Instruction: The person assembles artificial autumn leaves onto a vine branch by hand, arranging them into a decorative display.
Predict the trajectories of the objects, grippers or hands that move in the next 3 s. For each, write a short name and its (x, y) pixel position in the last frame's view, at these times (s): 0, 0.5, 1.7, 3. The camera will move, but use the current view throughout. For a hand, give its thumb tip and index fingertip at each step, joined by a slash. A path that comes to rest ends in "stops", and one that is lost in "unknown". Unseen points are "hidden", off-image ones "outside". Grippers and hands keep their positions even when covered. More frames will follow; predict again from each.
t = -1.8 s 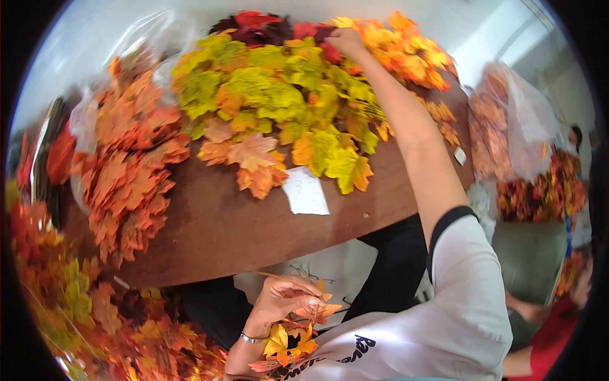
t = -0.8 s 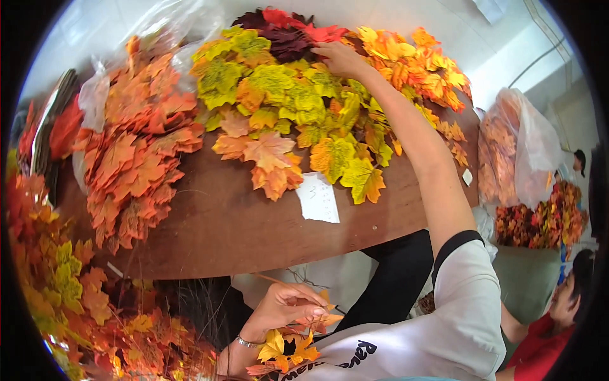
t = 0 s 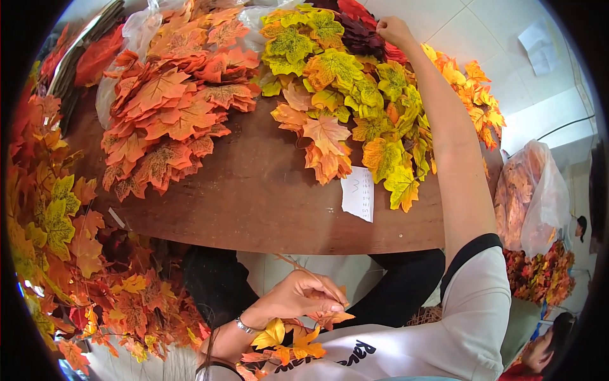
brown vine branch with autumn leaves: (304, 330) (307, 333) (309, 329) (327, 338)
red and burgundy leaf sprig: (360, 14) (363, 12) (344, 213) (353, 252)
right hand: (381, 29)/(380, 30) (395, 10)/(397, 11) (404, 200)/(392, 184) (360, 289)/(349, 291)

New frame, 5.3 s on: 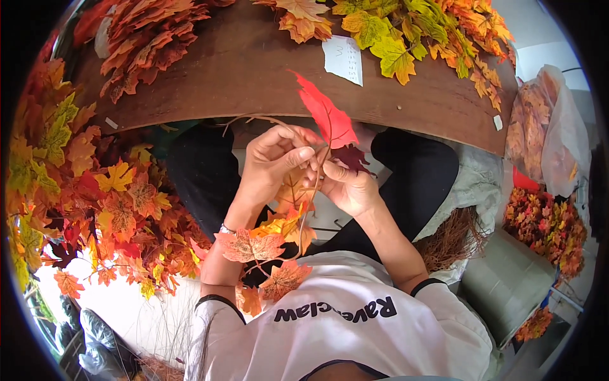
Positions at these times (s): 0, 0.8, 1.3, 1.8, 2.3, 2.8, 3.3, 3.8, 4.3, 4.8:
brown vine branch with autumn leaves: (306, 205) (323, 212) (315, 185) (307, 187) (299, 195) (299, 197) (306, 188) (319, 198) (324, 185) (318, 188)
red and burgundy leaf sprig: (330, 122) (368, 117) (358, 124) (347, 114) (344, 120) (344, 120) (332, 117) (352, 153) hidden hidden
speckled orange leaf sprig: hidden hidden hidden hidden outside outside outside (363, 117) (335, 107) (330, 105)
left hand: (307, 148)/(309, 143) (341, 136)/(345, 128) (332, 132)/(333, 131) (325, 133)/(328, 131) (325, 138)/(330, 140) (319, 142)/(324, 144) (304, 133)/(306, 127) (338, 141)/(338, 129) (329, 135)/(330, 128) (325, 133)/(323, 125)
right hand: (332, 163)/(317, 157) (357, 171)/(347, 163) (340, 97)/(338, 110) outside outside outside outside (370, 134)/(364, 111) (350, 122)/(338, 111) (346, 119)/(340, 117)

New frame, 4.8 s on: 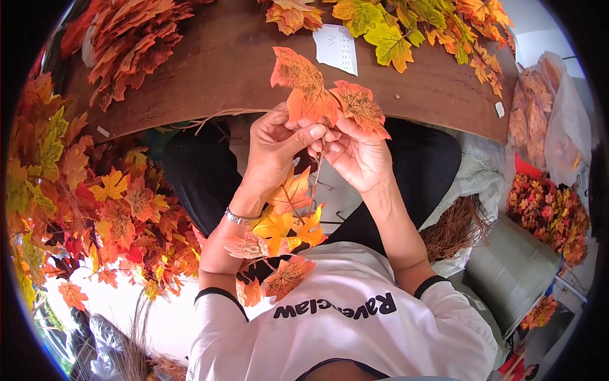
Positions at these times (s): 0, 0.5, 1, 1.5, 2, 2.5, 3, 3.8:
brown vine branch with autumn leaves: (314, 186) (314, 183) (305, 179) (299, 185) (308, 201) (264, 167) (294, 149) (294, 184)
red and burgundy leaf sprig: hidden hidden hidden (282, 158) (286, 185) (305, 167) (339, 182) (322, 152)
speckled orange leaf sprig: (324, 97) (333, 99) (336, 103) (330, 108) (343, 143) (302, 237) (272, 219) (267, 143)
left hand: (318, 128)/(317, 119) (315, 131)/(314, 113) (311, 125)/(311, 111) (294, 110)/(305, 106) (310, 152)/(314, 145) (286, 208)/(277, 181) (250, 221)/(263, 165) (234, 121)/(268, 93)
right hand: (341, 111)/(334, 110) (336, 124)/(334, 119) (333, 126)/(329, 119) (333, 128)/(315, 112) (335, 162)/(315, 140) (308, 232)/(304, 200) (467, 97)/(461, 92) outside

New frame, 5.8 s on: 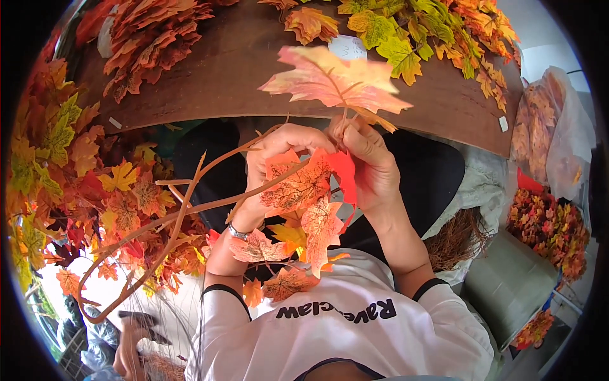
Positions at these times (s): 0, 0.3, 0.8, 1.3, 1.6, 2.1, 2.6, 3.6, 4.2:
brown vine branch with autumn leaves: (300, 229) (300, 228) (298, 222) (295, 222) (298, 222) (300, 211) (320, 217) (310, 250) (297, 269)
red and burgundy leaf sprig: (344, 176) (350, 184) (351, 181) (335, 186) (334, 189) (333, 211) (338, 221) (349, 240) (367, 246)
speckled orange leaf sprig: (304, 192) (303, 192) (306, 173) (306, 181) (307, 186) (305, 208) (289, 235) (276, 252) (294, 278)
pale peach leaf sprig: (338, 84) (332, 98) (331, 94) (332, 104) (331, 103) (326, 131) (341, 207) (330, 265) (352, 250)
left hand: (317, 178)/(321, 144) (310, 166)/(319, 143) (314, 147)/(317, 126) (311, 124)/(304, 105) (304, 118)/(296, 97) (284, 110)/(293, 91) (333, 194)/(332, 180) (319, 256)/(323, 255) (315, 256)/(317, 250)
right hand: (354, 136)/(344, 130) (347, 143)/(338, 136) (344, 140)/(338, 131) (333, 146)/(318, 133) (336, 154)/(309, 141) (328, 170)/(308, 162) (332, 136)/(320, 124) (256, 216)/(239, 218) (174, 213)/(170, 212)

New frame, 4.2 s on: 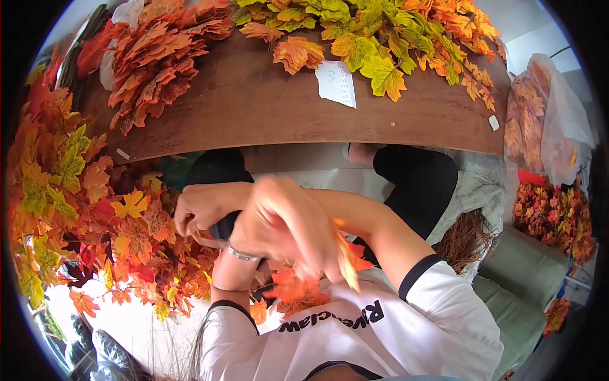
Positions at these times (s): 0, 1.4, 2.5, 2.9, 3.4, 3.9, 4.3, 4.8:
brown vine branch with autumn leaves: (300, 281) (287, 205) (276, 216) (275, 215) (280, 211) (284, 209) (279, 209) (290, 203)
red and burgundy leaf sprig: (355, 253) (308, 211) (299, 216) (298, 217) (301, 217) (303, 217) (300, 213) (308, 199)
speckled orange leaf sprig: (293, 284) (281, 241) (267, 251) (266, 249) (269, 249) (271, 250) (269, 248) (284, 238)
pale peach leaf sprig: (345, 259) (314, 182) (301, 187) (302, 188) (306, 188) (311, 182) (302, 184) hidden
yellow-green leaf sprig: hidden (421, 48) (315, 95) (310, 101) (323, 96) (315, 93) (328, 111) (310, 133)
left hand: (311, 265)/(312, 259) (301, 161)/(305, 153) (294, 161)/(293, 155) (295, 167)/(296, 156) (297, 166)/(300, 152) (299, 152)/(301, 139) (299, 152)/(297, 140) (269, 157)/(273, 137)
right hand: (184, 237)/(181, 236) (456, 44)/(453, 44) (314, 137)/(307, 135) (312, 141)/(306, 144) (315, 149)/(307, 149) (321, 143)/(316, 144) (317, 155)/(315, 127) (320, 160)/(302, 141)

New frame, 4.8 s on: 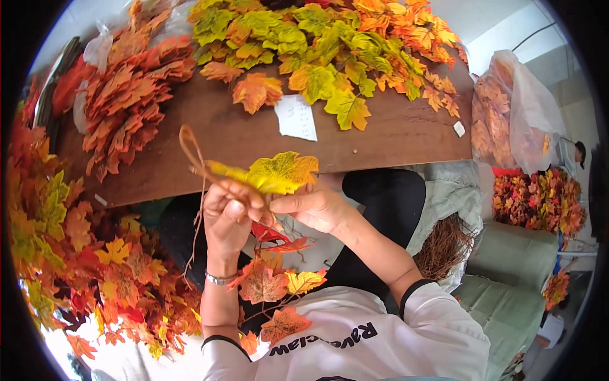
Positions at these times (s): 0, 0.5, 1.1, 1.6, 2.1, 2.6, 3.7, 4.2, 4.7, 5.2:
brown vine branch with autumn leaves: (260, 243) (257, 243) (252, 211) (247, 226) (236, 240) (236, 245) (246, 239) (243, 229) (232, 271) (236, 281)
red and burgundy leaf sprig: (276, 238) hidden hidden (265, 214) (245, 235) (240, 245) (246, 245) (238, 238) (231, 248) (223, 261)
speckled orange leaf sprig: (259, 276) (252, 261) (249, 225) (243, 254) (238, 278) (229, 284) (232, 282) (232, 279) hidden hidden
yellow-green leaf sprig: (271, 174) (282, 205) (286, 194) (274, 175) (268, 169) (257, 227) (262, 225) (263, 213) (265, 236) (268, 265)
golden-orange leaf sprig with red tips: hidden hidden (402, 3) outside (336, 185) (231, 131) (231, 131) (252, 156) (251, 238) (286, 325)
left hand: (235, 202)/(237, 182) (250, 209)/(247, 201) (260, 205)/(255, 196) (250, 187)/(249, 183) (246, 178)/(246, 174) (239, 191)/(239, 190) (243, 190)/(245, 183) (236, 180)/(240, 174) (240, 222)/(225, 197) (288, 303)/(287, 284)
right hand: (283, 200)/(264, 183) (431, 39)/(426, 38) (393, 9)/(395, 12) (432, 1)/outside (295, 174)/(299, 168) (253, 169)/(248, 176) (259, 175)/(247, 178) (256, 189)/(250, 177) (260, 216)/(254, 182) (308, 228)/(307, 222)

